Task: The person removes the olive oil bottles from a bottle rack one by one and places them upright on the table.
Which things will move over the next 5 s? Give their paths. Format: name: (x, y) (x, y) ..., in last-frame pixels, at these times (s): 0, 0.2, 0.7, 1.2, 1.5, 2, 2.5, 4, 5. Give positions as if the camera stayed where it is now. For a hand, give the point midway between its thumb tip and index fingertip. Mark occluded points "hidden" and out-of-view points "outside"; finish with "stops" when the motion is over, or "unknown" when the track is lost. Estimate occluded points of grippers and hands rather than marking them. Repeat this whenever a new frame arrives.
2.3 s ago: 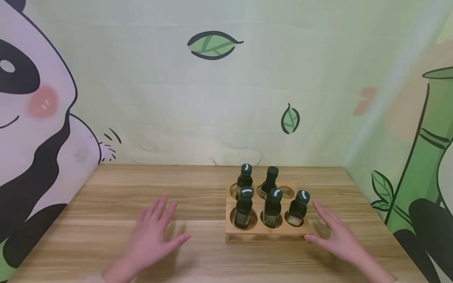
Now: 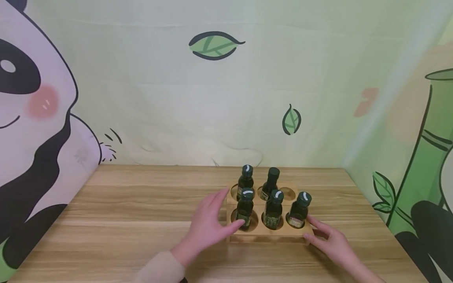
dark olive oil bottle with green label: (245, 209) (245, 209) (245, 209) (245, 210) (245, 209) (243, 206) (229, 194) (199, 188) (194, 185)
left hand: (234, 197) (238, 195) (246, 193) (246, 191) (246, 190) (243, 185) (228, 174) (199, 169) (195, 167)

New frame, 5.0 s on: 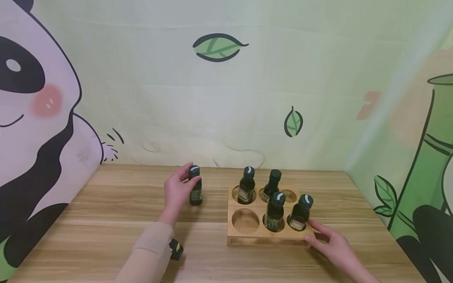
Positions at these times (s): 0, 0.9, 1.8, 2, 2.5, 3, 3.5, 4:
left hand: (196, 168) (193, 171) (191, 182) (196, 187) (213, 197) (231, 198) (249, 203) (262, 202)

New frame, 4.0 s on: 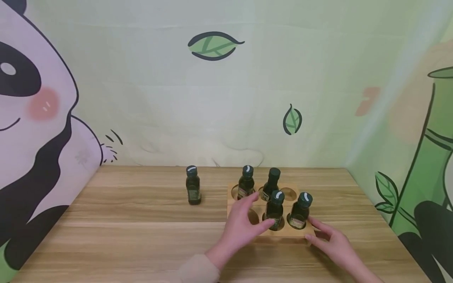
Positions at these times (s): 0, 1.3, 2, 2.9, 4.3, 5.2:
dark olive oil bottle with patterned green label: (275, 210) (275, 210) (275, 210) (272, 201) (217, 192) (187, 195)
left hand: (261, 201) (276, 194) (274, 193) (270, 183) (216, 174) (187, 177)

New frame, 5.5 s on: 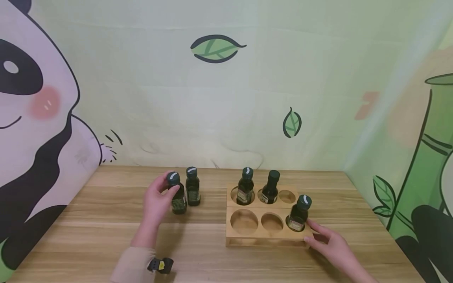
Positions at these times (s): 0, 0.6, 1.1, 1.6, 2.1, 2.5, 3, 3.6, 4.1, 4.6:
left hand: (178, 176) (174, 174) (176, 171) (175, 170) (175, 171) (174, 170) (170, 171) (167, 180) (191, 188) (212, 193)

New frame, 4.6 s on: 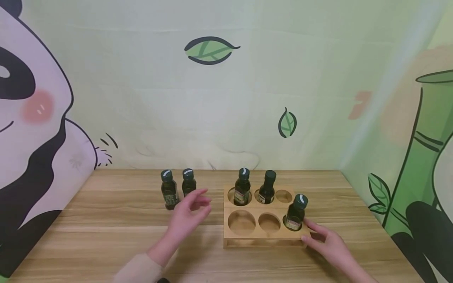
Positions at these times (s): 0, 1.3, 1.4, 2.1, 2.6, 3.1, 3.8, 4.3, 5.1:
dark olive oil bottle with tan label: (296, 212) (296, 212) (296, 212) (296, 212) (296, 212) (296, 212) (298, 215) (296, 207) (266, 198)
left hand: (209, 194) (257, 197) (260, 198) (284, 197) (293, 197) (296, 196) (297, 198) (294, 187) (264, 178)

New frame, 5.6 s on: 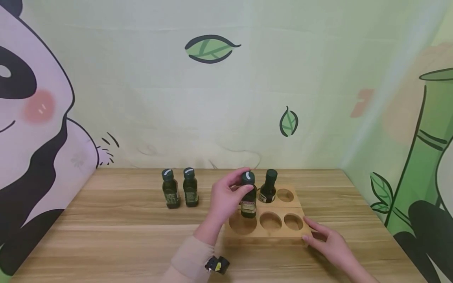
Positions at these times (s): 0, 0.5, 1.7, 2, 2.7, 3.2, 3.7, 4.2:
dark olive oil bottle with tan label: (248, 195) (229, 192) (189, 197) (175, 198) (153, 195) (150, 190) stops
left hand: (247, 174) (228, 171) (189, 177) (176, 178) (154, 175) (151, 170) stops

